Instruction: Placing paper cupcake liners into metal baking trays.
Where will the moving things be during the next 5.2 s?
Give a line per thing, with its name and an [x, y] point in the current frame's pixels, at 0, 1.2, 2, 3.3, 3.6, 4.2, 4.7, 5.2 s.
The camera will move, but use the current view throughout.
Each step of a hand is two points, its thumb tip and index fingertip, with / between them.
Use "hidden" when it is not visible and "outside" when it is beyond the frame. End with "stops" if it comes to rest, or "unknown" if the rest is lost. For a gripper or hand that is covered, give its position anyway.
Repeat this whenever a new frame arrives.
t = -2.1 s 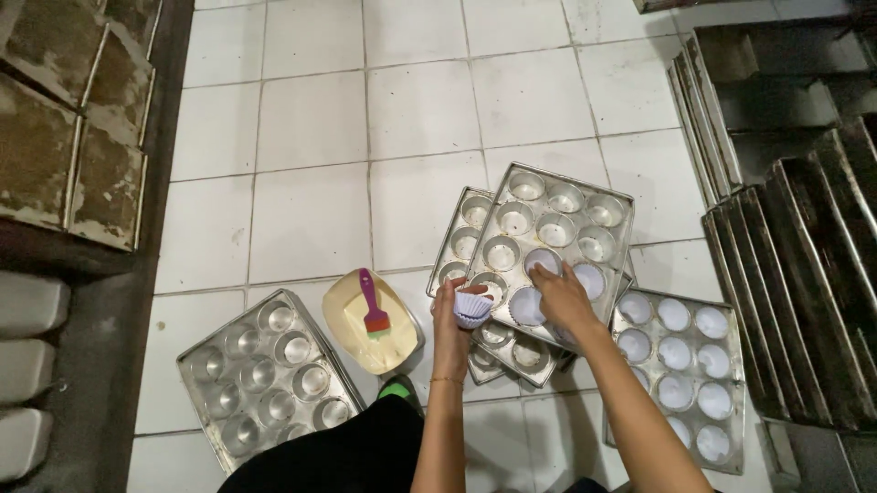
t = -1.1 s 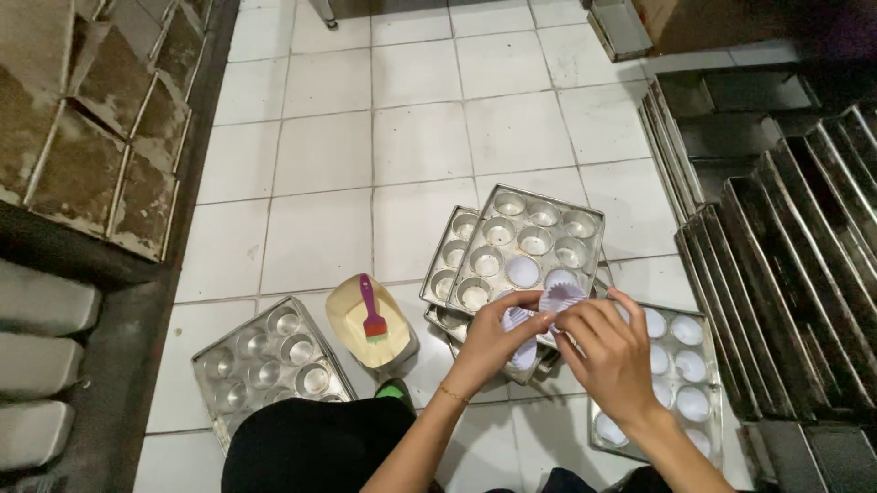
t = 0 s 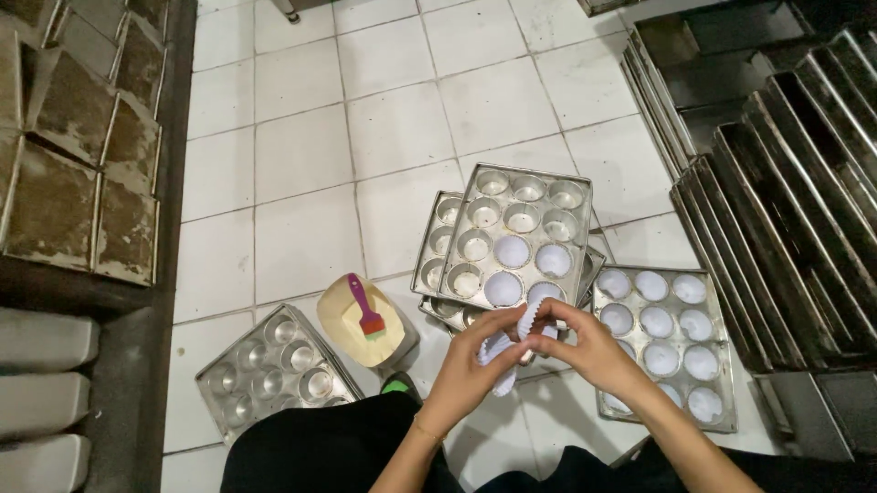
stack of white paper cupcake liners: [529, 323] [513, 342] [523, 325] [557, 300] [559, 294] [545, 298] stops
white paper cupcake liner: hidden [481, 337] [486, 333] [463, 289] stops
left hand: [527, 351]/[523, 312] [507, 328]/[509, 302] [509, 325]/[497, 296] [463, 320]/[464, 308] [520, 287]/[509, 284] [540, 316]/[535, 290] [538, 325]/[537, 297] [536, 325]/[540, 298]
right hand: [528, 344]/[530, 333] [526, 339]/[524, 331] [526, 323]/[533, 312] [559, 314]/[562, 309] [563, 309]/[569, 303] [553, 309]/[552, 299] [552, 316]/[544, 307] [552, 319]/[547, 310]

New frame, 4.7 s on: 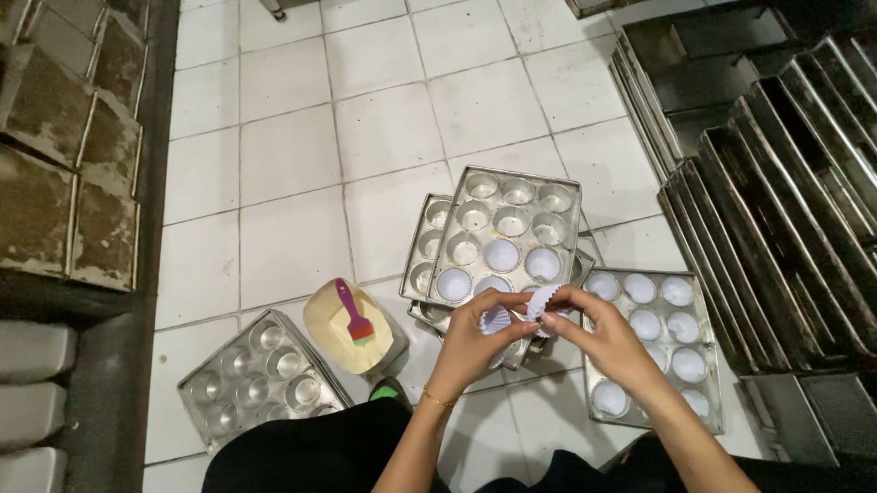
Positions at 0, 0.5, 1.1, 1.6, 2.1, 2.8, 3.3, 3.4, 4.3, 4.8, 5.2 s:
stack of white paper cupcake liners: [540, 304] [543, 307] [536, 321] [569, 312] [572, 313] [572, 315] [573, 321] [575, 318] [575, 321] [557, 305] [500, 363]
white paper cupcake liner: [495, 320] [496, 325] [509, 329] [467, 264] [465, 264] [467, 264] [469, 266] [470, 266] [468, 267] [448, 270] [448, 270]
left hand: [532, 330]/[531, 302] [530, 330]/[535, 303] [525, 321]/[524, 307] [459, 256]/[454, 250] [460, 266]/[463, 256] [463, 265]/[457, 246] [456, 276]/[459, 272] [457, 281]/[461, 276] [465, 292]/[466, 291] [554, 302]/[548, 290] [509, 326]/[531, 307]
right hand: [547, 321]/[539, 312] [546, 324]/[542, 314] [541, 326]/[546, 311] [573, 328]/[579, 320] [576, 329]/[580, 318] [577, 333]/[583, 322] [579, 336]/[584, 327] [579, 335]/[586, 325] [578, 338]/[584, 328] [560, 324]/[570, 317] [524, 352]/[525, 342]

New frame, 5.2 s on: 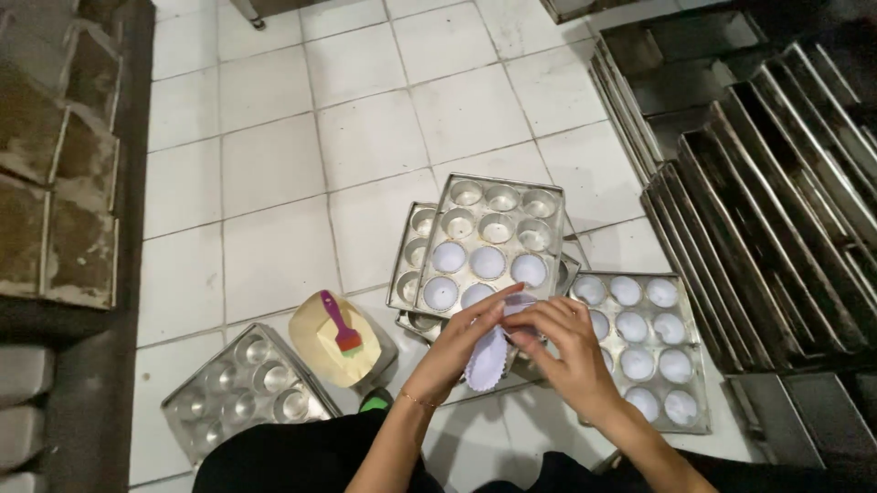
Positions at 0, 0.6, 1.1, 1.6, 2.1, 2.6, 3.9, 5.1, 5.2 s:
stack of white paper cupcake liners: [493, 345] [473, 328] [326, 384] [279, 440] [285, 402] [388, 417] [407, 422] [385, 413] [398, 421]
stack of metal muffin trays: [492, 246] [492, 246] [492, 246] [492, 246] [473, 326] [461, 334] stops
left hand: [501, 309]/[522, 292] [464, 314]/[471, 296] [282, 388]/[320, 363] [227, 451]/[275, 414] [231, 404]/[286, 376] [371, 393]/[395, 387] [410, 411]/[410, 375] [387, 391]/[392, 382] [402, 401]/[403, 393]
right hand: [516, 334]/[517, 325] [512, 323]/[505, 325] [442, 422]/[439, 405] [462, 421]/[460, 409] outside/[488, 483] [439, 406]/[447, 401] [415, 425]/[417, 405] [446, 391]/[449, 378] [434, 407]/[435, 394]

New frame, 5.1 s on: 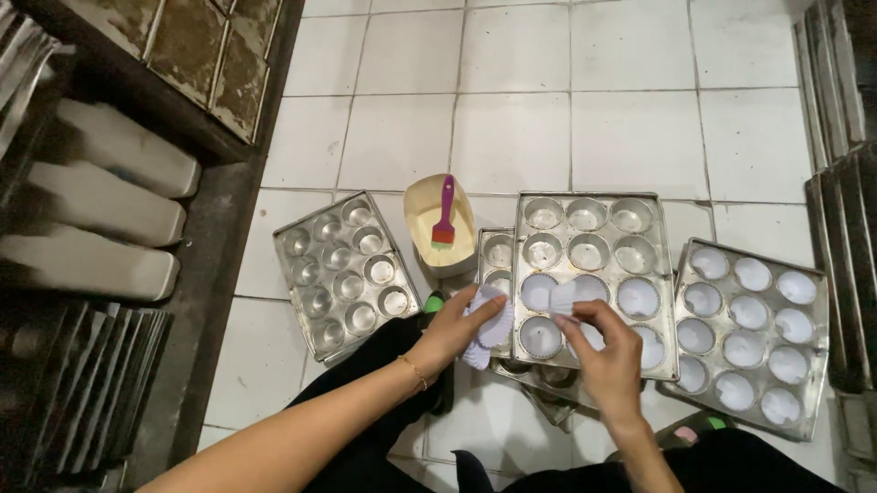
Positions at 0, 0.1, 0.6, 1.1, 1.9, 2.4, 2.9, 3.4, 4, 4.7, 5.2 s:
stack of white paper cupcake liners: [489, 322] [502, 333] [510, 329] [505, 344] [479, 333] [478, 335] [493, 333] [511, 345] [517, 342] [504, 338] [506, 335]
white paper cupcake liner: [562, 299] [555, 306] [542, 319] [541, 319] [552, 251] [542, 257] [546, 250] stops
left hand: [501, 303]/[502, 298] [515, 317]/[511, 310] [536, 341]/[527, 303] [529, 326]/[530, 314] [480, 293]/[493, 310] [478, 294]/[494, 313] [503, 295]/[513, 288] [522, 322]/[537, 281] [527, 330]/[529, 282] [510, 300]/[511, 271] [507, 306]/[504, 270]
right hand: [561, 324]/[567, 314] [547, 333]/[553, 322] [549, 330]/[547, 324] [543, 338]/[542, 326] [556, 271]/[548, 261] [533, 276]/[534, 264] [507, 340]/[512, 331] [527, 332]/[530, 318] [516, 351]/[528, 318] [528, 327]/[521, 313] [517, 326]/[522, 315]

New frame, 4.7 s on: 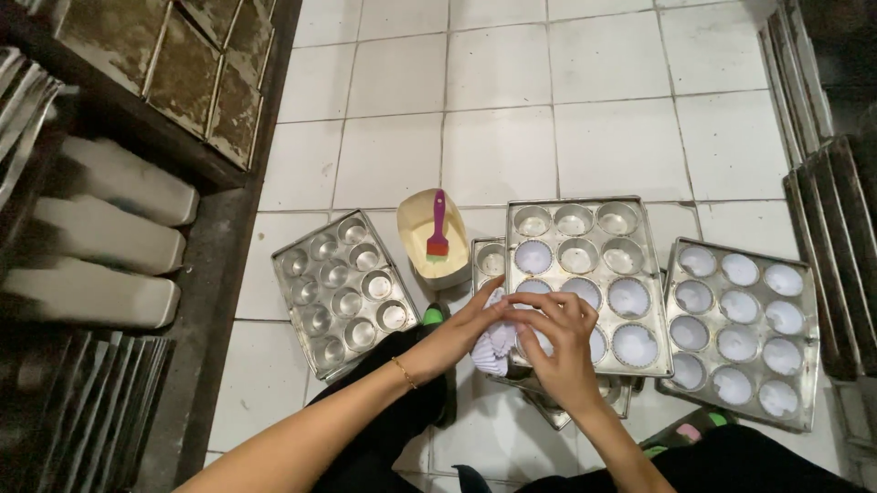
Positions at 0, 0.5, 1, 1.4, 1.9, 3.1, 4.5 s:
stack of white paper cupcake liners: [495, 342] [498, 340] [479, 334] [480, 340] [489, 337] [488, 309] [502, 325]
white paper cupcake liner: hidden [508, 311] [604, 259] [578, 255] [575, 252] [582, 249] [582, 249]
white paper cupcake liner: hidden hidden hidden hidden hidden [527, 282] [626, 268]
left hand: [498, 305]/[500, 278] [496, 312]/[493, 278] [477, 303]/[473, 280] [480, 308]/[477, 291] [490, 306]/[490, 292] [523, 309]/[513, 291] [515, 274]/[523, 281]
right hand: [516, 330]/[508, 317] [509, 330]/[513, 320] [606, 267]/[610, 263] [581, 270]/[582, 267] [575, 272]/[569, 254] [535, 312]/[532, 296] [608, 287]/[609, 273]

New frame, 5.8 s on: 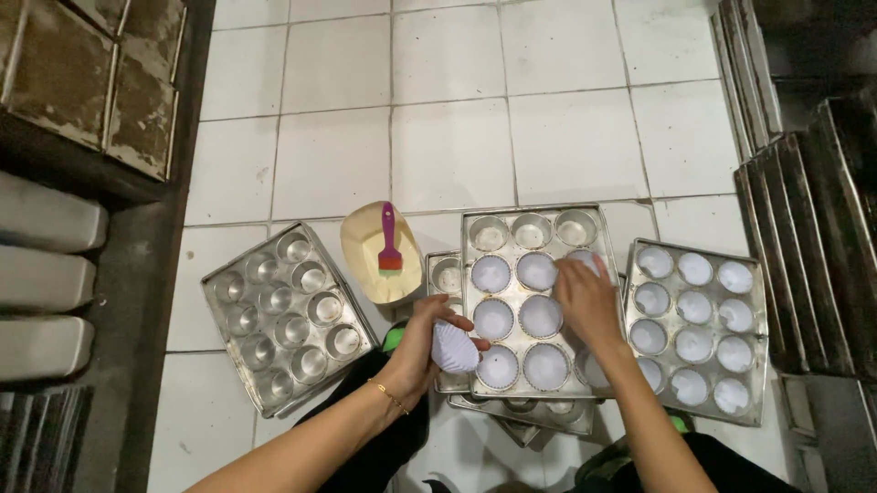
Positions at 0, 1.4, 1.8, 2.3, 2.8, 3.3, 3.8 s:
stack of white paper cupcake liners: [454, 348] [484, 345] [488, 348] [478, 327] [483, 344] [481, 347] [480, 330]
left hand: [446, 307]/[448, 295] [486, 338]/[515, 306] [486, 335]/[511, 337] [477, 307]/[498, 286] [484, 325]/[493, 281] [488, 326]/[487, 284] [490, 344]/[514, 293]
right hand: [563, 279]/[559, 266] [467, 358]/[491, 327] [478, 359]/[494, 334] [499, 335]/[504, 331] [477, 359]/[491, 325] [485, 357]/[491, 337] [499, 347]/[502, 347]

